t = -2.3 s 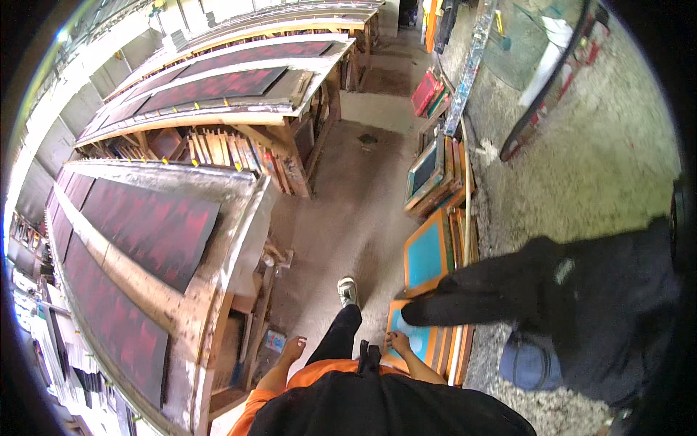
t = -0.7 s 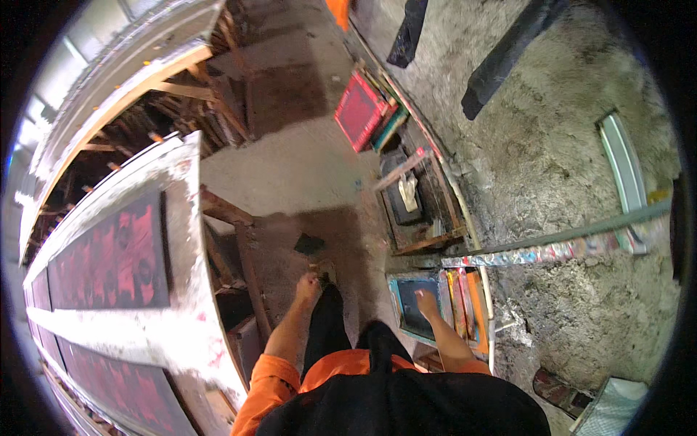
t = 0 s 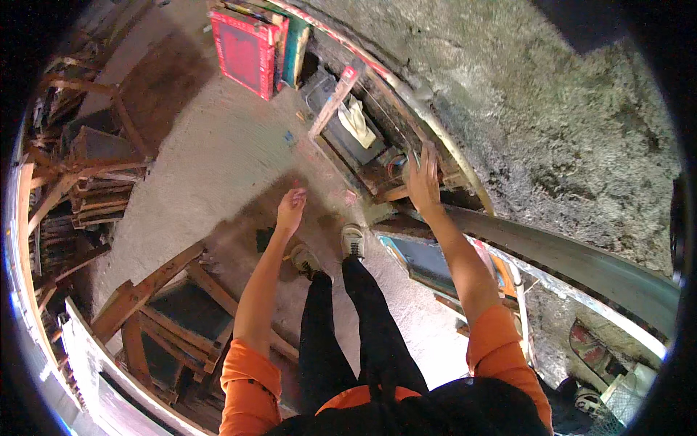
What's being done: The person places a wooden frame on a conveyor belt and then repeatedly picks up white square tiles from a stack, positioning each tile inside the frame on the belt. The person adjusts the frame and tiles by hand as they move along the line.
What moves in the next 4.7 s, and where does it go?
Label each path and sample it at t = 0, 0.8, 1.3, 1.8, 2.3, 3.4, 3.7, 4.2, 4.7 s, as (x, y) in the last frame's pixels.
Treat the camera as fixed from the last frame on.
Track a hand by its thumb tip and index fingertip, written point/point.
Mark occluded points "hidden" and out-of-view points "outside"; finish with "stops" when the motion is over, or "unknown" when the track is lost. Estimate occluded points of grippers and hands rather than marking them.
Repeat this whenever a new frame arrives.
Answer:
wooden frame with red tape: (372, 140) (354, 152) (309, 195) (112, 202) (36, 146) hidden hidden hidden hidden
left hand: (302, 196)/(302, 190) (339, 156)/(337, 123) (274, 213)/(243, 181) (41, 279)/(33, 273) unknown
right hand: (411, 174)/(413, 149) (378, 187)/(395, 158) (354, 233)/(350, 201) unknown

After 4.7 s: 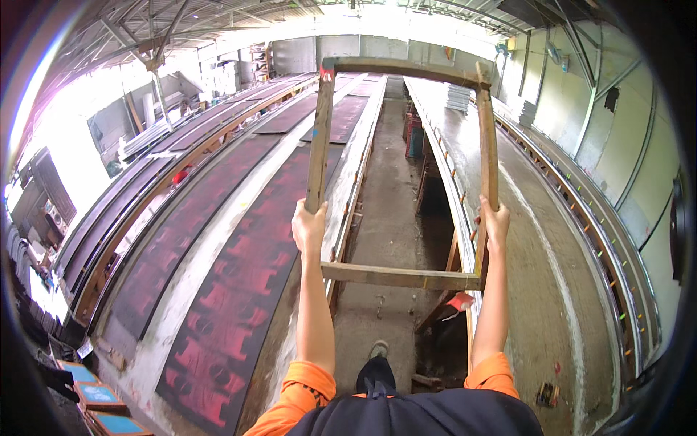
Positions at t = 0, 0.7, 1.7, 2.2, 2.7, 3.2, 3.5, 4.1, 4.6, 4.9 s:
wooden frame with red tape: (403, 172) (397, 115) (406, 98) (402, 86) (400, 81) (402, 77) (405, 77) (399, 72) (394, 67) (395, 67)
left hand: (326, 203)/(309, 201) (357, 131)/(345, 129) (382, 102)/(375, 100) (382, 90)/(377, 88) (383, 82)/(380, 79) (387, 77)/(384, 75) (391, 78)/(388, 76) (387, 73)/(384, 71) (384, 68)/(381, 67) (385, 68)/(382, 66)
right hand: (482, 195)/(484, 204) (440, 133)/(442, 132) (432, 108)/(433, 109) (424, 93)/(426, 95) (418, 89)/(419, 90) (418, 83)/(419, 83) (420, 82)/(421, 82) (412, 76)/(413, 77) (406, 70)/(407, 71) (406, 71)/(407, 71)

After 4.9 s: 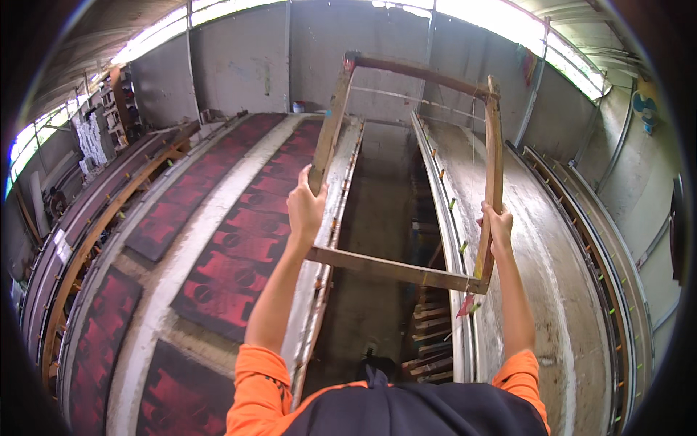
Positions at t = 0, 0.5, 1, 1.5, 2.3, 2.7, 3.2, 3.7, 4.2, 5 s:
wooden frame with red tape: (407, 172) (418, 127) (404, 92) (415, 83) (442, 80) (451, 85) (456, 90) (466, 103) (458, 100) (470, 101)
left hand: (325, 183)/(307, 165) (368, 134)/(357, 123) (367, 99)/(359, 93) (384, 83)/(381, 87) (419, 81)/(424, 86) (431, 87)/(438, 93) (437, 88)/(445, 93) (437, 75)/(445, 84) (440, 95)/(443, 97) (439, 92)/(447, 100)
right hand: (484, 206)/(486, 207) (467, 153)/(471, 155) (443, 108)/(447, 108) (450, 93)/(452, 91) (460, 91)/(463, 85) (440, 98)/(443, 97) (446, 103)/(447, 105) (452, 118)/(452, 121) (460, 119)/(461, 119) (463, 110)/(470, 112)

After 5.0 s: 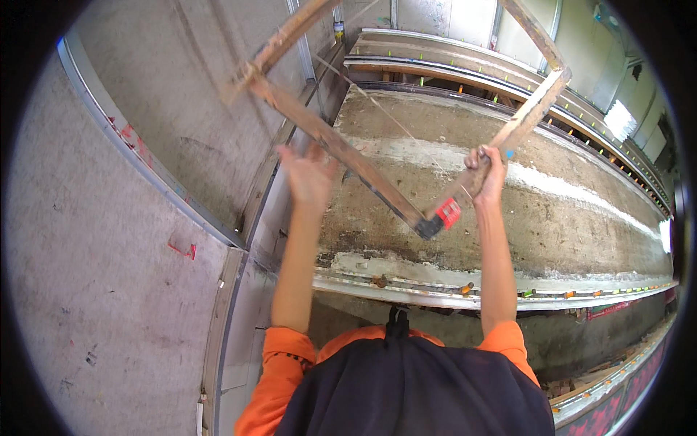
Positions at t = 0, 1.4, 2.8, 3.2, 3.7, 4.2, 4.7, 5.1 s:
wooden frame with red tape: (405, 87) (376, 189) (376, 200) (377, 203) (376, 200) (376, 198) (382, 197) (410, 205)
left hand: (278, 147)/(299, 137) (309, 231)/(303, 227) (317, 214)/(304, 195) (313, 215)/(302, 196) (310, 224)/(299, 203) (315, 206)/(303, 188) (340, 206)/(319, 183) (566, 244)/(573, 229)
right hand: (484, 147)/(489, 136) (450, 209)/(453, 211) (450, 207)/(463, 199) (445, 208)/(460, 194) (445, 215)/(459, 201) (444, 217)/(459, 198) (448, 221)/(459, 207) (575, 290)/(578, 282)

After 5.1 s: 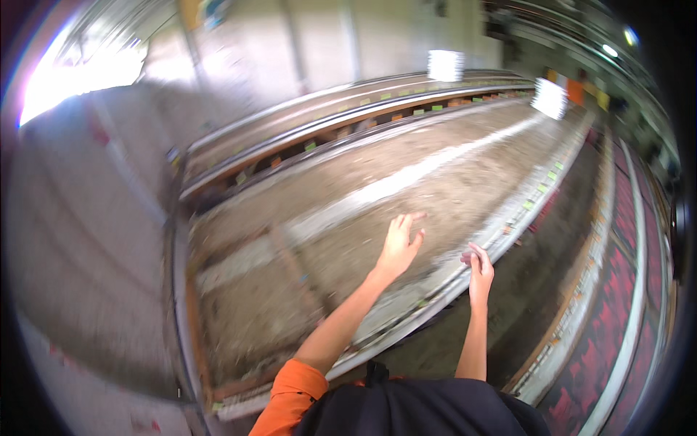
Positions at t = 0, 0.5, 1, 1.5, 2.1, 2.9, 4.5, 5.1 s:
left hand: (423, 234)/(421, 215) (526, 262)/(531, 258) (559, 201)/(560, 193) (561, 213)/(563, 208) (576, 171)/(578, 168) (573, 131)/(572, 128) (548, 86)/(541, 83) (560, 90)/(555, 86)
right hand: (473, 254)/(471, 245) (538, 298)/(538, 292) (560, 246)/(562, 242) (572, 224)/(573, 221) (584, 190)/(583, 189) (594, 155)/(593, 153) (552, 86)/(550, 82) (560, 85)/(556, 80)

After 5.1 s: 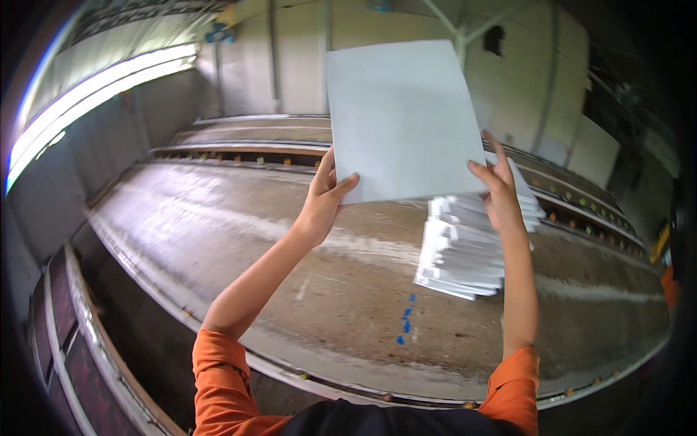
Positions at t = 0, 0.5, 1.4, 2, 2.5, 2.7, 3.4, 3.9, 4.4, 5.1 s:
white square tile: (405, 122) (146, 246) (81, 261) (78, 254) (79, 221) (80, 217) (77, 210) (83, 198) (98, 190) (107, 195)
left hand: (356, 177)/(344, 149) (121, 258)/(122, 252) (74, 279)/(65, 273) (73, 267)/(68, 267) (72, 239)/(71, 237) (72, 232)/(72, 230) (69, 221)/(70, 221) (75, 207)/(76, 206) (89, 197)/(91, 195) (96, 194)/(98, 192)
right hand: (468, 165)/(478, 142) (170, 245)/(173, 227) (98, 252)/(100, 251) (87, 243)/(91, 242) (89, 215)/(91, 216) (89, 211)/(91, 212) (83, 204)/(86, 204) (89, 195)/(93, 194) (100, 190)/(105, 190) (104, 193)/(108, 192)

